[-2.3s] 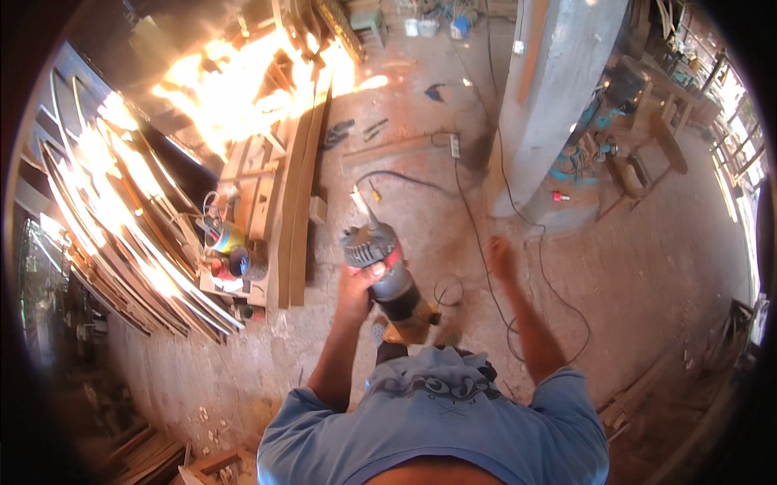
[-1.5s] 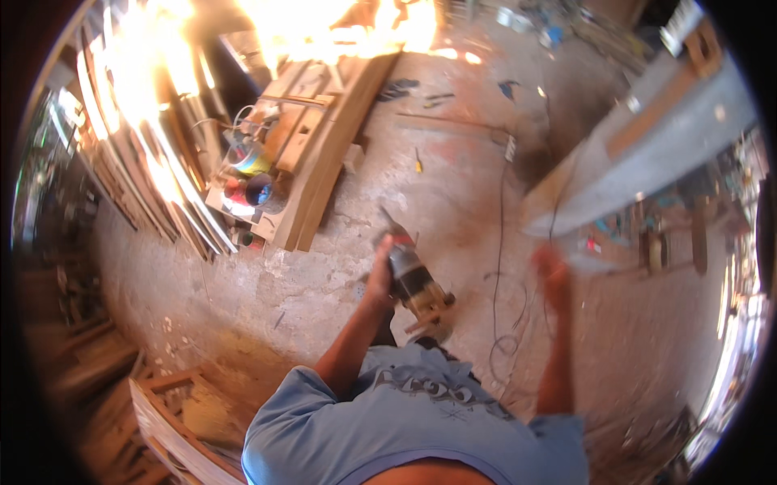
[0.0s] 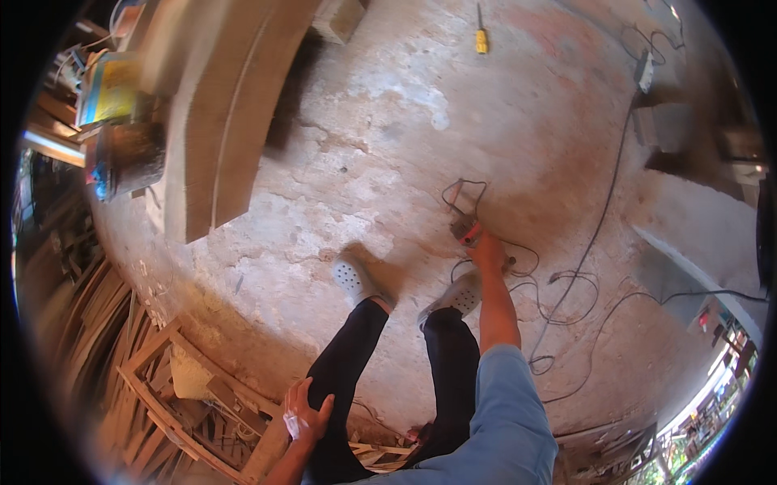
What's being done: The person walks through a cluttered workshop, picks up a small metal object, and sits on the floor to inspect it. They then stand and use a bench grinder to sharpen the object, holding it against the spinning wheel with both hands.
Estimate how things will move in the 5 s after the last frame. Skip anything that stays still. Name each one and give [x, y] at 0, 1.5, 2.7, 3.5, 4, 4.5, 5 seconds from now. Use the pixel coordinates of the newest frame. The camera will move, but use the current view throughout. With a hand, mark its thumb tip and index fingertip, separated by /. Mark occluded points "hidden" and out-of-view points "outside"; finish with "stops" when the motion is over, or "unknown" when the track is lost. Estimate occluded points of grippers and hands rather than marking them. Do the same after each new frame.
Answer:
red and gray trim router: [475, 238] [114, 311] hidden hidden hidden hidden hidden
dark tool with yellowish end: hidden [85, 70] [85, 70] [80, 92] [88, 100] [83, 101] [81, 115]
long metal file: hidden [99, 29] [91, 41] hidden hidden [67, 130] [68, 147]
left hand: [331, 398]/[310, 380] [166, 306]/[181, 309] [84, 160]/[99, 160] [60, 115]/[84, 116] [80, 110]/[94, 103] [82, 102]/[81, 103] [78, 124]/[81, 130]
right hand: [469, 249]/[485, 230] [103, 164]/[117, 174] unknown

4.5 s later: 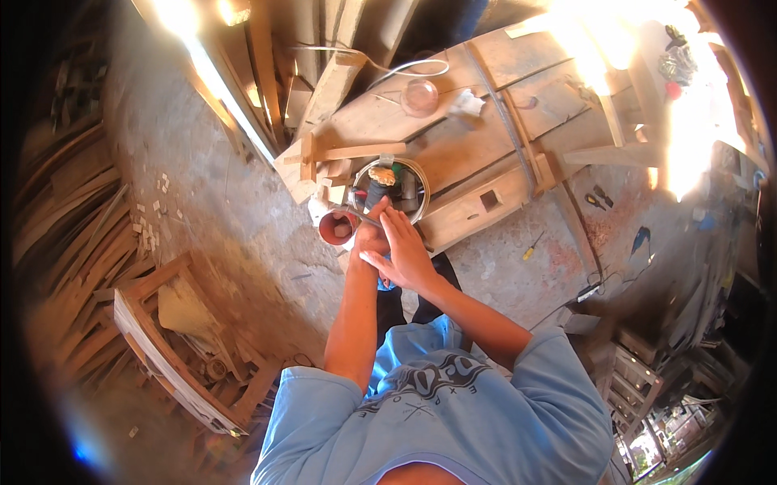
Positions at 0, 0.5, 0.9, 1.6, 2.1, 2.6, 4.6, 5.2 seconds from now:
dark tool with yellowish end: [379, 190] [368, 199] [369, 193] [375, 187] [369, 194] [367, 194] [362, 201] [357, 202]
long metal file: [362, 216] [356, 231] [358, 223] [374, 218] [373, 224] [370, 226] [365, 230] [363, 229]
left hand: [383, 197]/[387, 205] [366, 209]/[365, 217] [364, 203]/[364, 210] [379, 197]/[383, 203] [377, 199]/[379, 203] [373, 203]/[376, 205] [372, 210]/[373, 214] [372, 209]/[371, 212]
right hand: [367, 252]/[388, 214] [420, 228]/[418, 219] [412, 224]/[410, 216] [392, 184]/[395, 180] [396, 199]/[397, 201] [463, 225]/[464, 225] [400, 226]/[401, 225] [398, 208]/[401, 209]

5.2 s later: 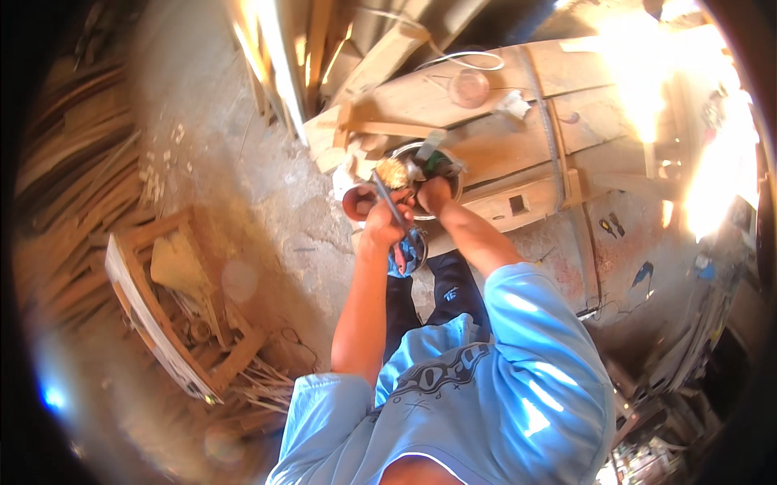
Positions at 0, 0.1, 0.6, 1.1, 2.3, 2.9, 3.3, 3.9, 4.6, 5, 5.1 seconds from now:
small translucent plastic box: hidden hidden [480, 201] [460, 348] [386, 424] [442, 382] [457, 368] [460, 386] [459, 391] [453, 386] [452, 386]
dark tool with yellowish end: [391, 179] [390, 179] [391, 177] [430, 184] hidden hidden hidden hidden hidden hidden hidden
long metal file: [392, 209] [391, 208] [402, 192] [481, 192] hidden hidden hidden hidden hidden hidden hidden
left hand: [404, 189]/[402, 193] [402, 190]/[401, 193] [412, 183]/[417, 188] [387, 268]/[388, 267] [361, 407]/[353, 401] [413, 366]/[409, 363] [450, 369]/[463, 362] [457, 388]/[462, 385] [454, 393]/[457, 390] [446, 388]/[456, 389] [445, 388]/[457, 389]
right hand: [424, 195]/[427, 197] [423, 195]/[425, 197] [483, 214]/[493, 208] [459, 353]/[461, 343] [385, 428]/[383, 422] [437, 385]/[441, 381] [456, 372]/[461, 369] [464, 389]/[464, 387] [467, 403]/[467, 398] stops

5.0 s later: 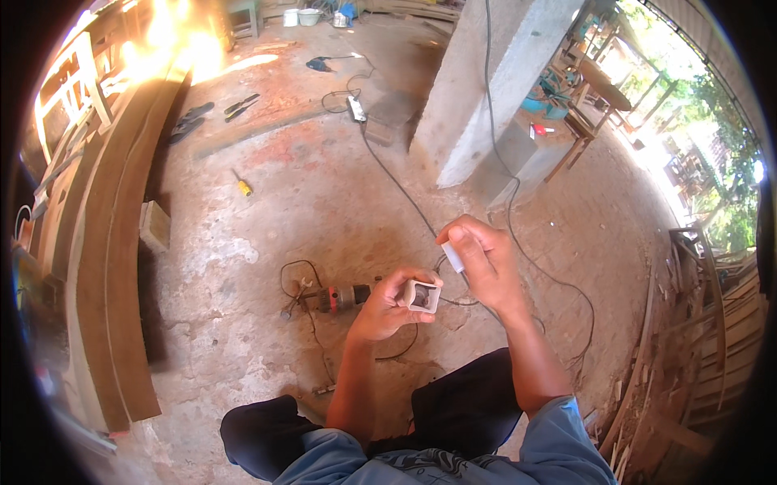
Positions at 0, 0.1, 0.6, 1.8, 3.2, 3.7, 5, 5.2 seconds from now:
small translucent plastic box: [420, 296] [419, 298] [412, 290] [378, 269] [367, 267] [369, 266] [368, 272] [370, 275]
left hand: [432, 320]/[429, 283] [431, 321]/[427, 282] [426, 311]/[420, 271] [392, 282]/[383, 248] [356, 248]/[361, 253] [355, 246]/[359, 254] [359, 250]/[362, 261] [360, 253]/[363, 265]
right hand: [454, 233]/[446, 247] [452, 235]/[445, 246] [454, 240]/[450, 246] [408, 271]/[400, 259] [387, 270]/[376, 264] [385, 267]/[378, 260] [386, 275]/[374, 269] [383, 276]/[372, 270]

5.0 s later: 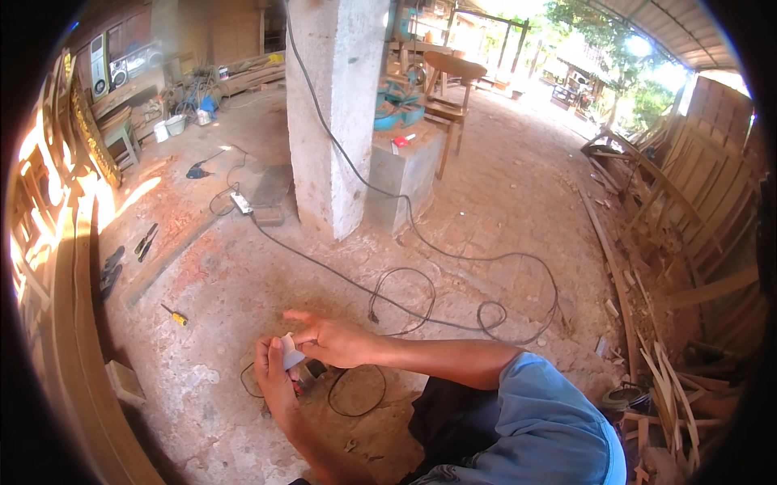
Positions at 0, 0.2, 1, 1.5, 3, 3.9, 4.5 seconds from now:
small translucent plastic box: [290, 353] [294, 354] [298, 349] [297, 356] [298, 349] [300, 351] [279, 389]
left hand: [273, 339]/[282, 345] [277, 340]/[285, 348] [274, 335]/[287, 345] [274, 338]/[288, 345] [273, 337]/[290, 344] [270, 343]/[286, 334] [250, 374]/[272, 373]
right hand: [306, 348]/[295, 348] [305, 350]/[295, 349] [304, 336]/[297, 329] [310, 342]/[300, 346] [308, 334]/[296, 337] [305, 338]/[296, 338] [366, 343]/[368, 335]

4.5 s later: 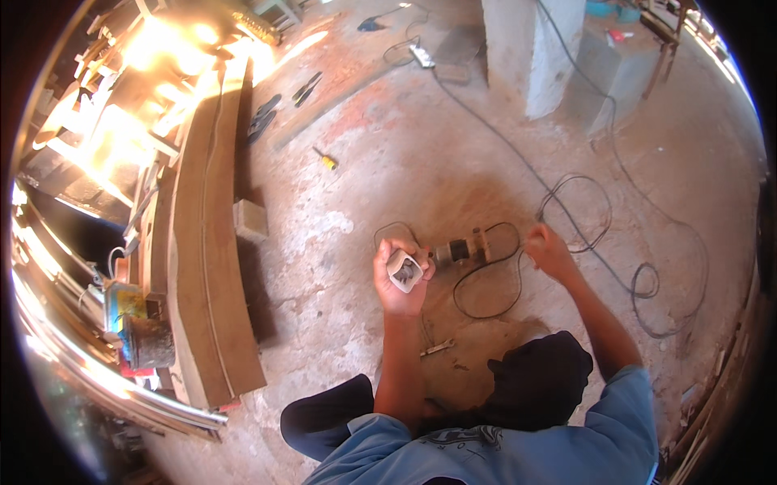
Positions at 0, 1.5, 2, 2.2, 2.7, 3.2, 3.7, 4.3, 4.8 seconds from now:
small translucent plastic box: [404, 272] [482, 251] [479, 265] [475, 265] [471, 270] [473, 272] [466, 273] [466, 283] [480, 294]
small dark router bit: hidden [501, 254] [496, 265] [493, 264] [487, 269] [487, 272] [481, 270] [533, 273] hidden
left hand: [378, 244]/[404, 251] [470, 227]/[474, 240] [465, 242]/[475, 254] [459, 244]/[470, 253] [455, 248]/[465, 258] [456, 250]/[466, 262] [449, 251]/[468, 257] [448, 262]/[469, 271] [468, 282]/[476, 287]
right hand: [523, 249]/[529, 241] [511, 247]/[496, 235] [506, 257]/[497, 247] [504, 257]/[497, 251] [496, 269]/[490, 269] [494, 270]/[490, 271] [492, 267]/[490, 270] [545, 269]/[543, 269] [523, 301]/[540, 292]

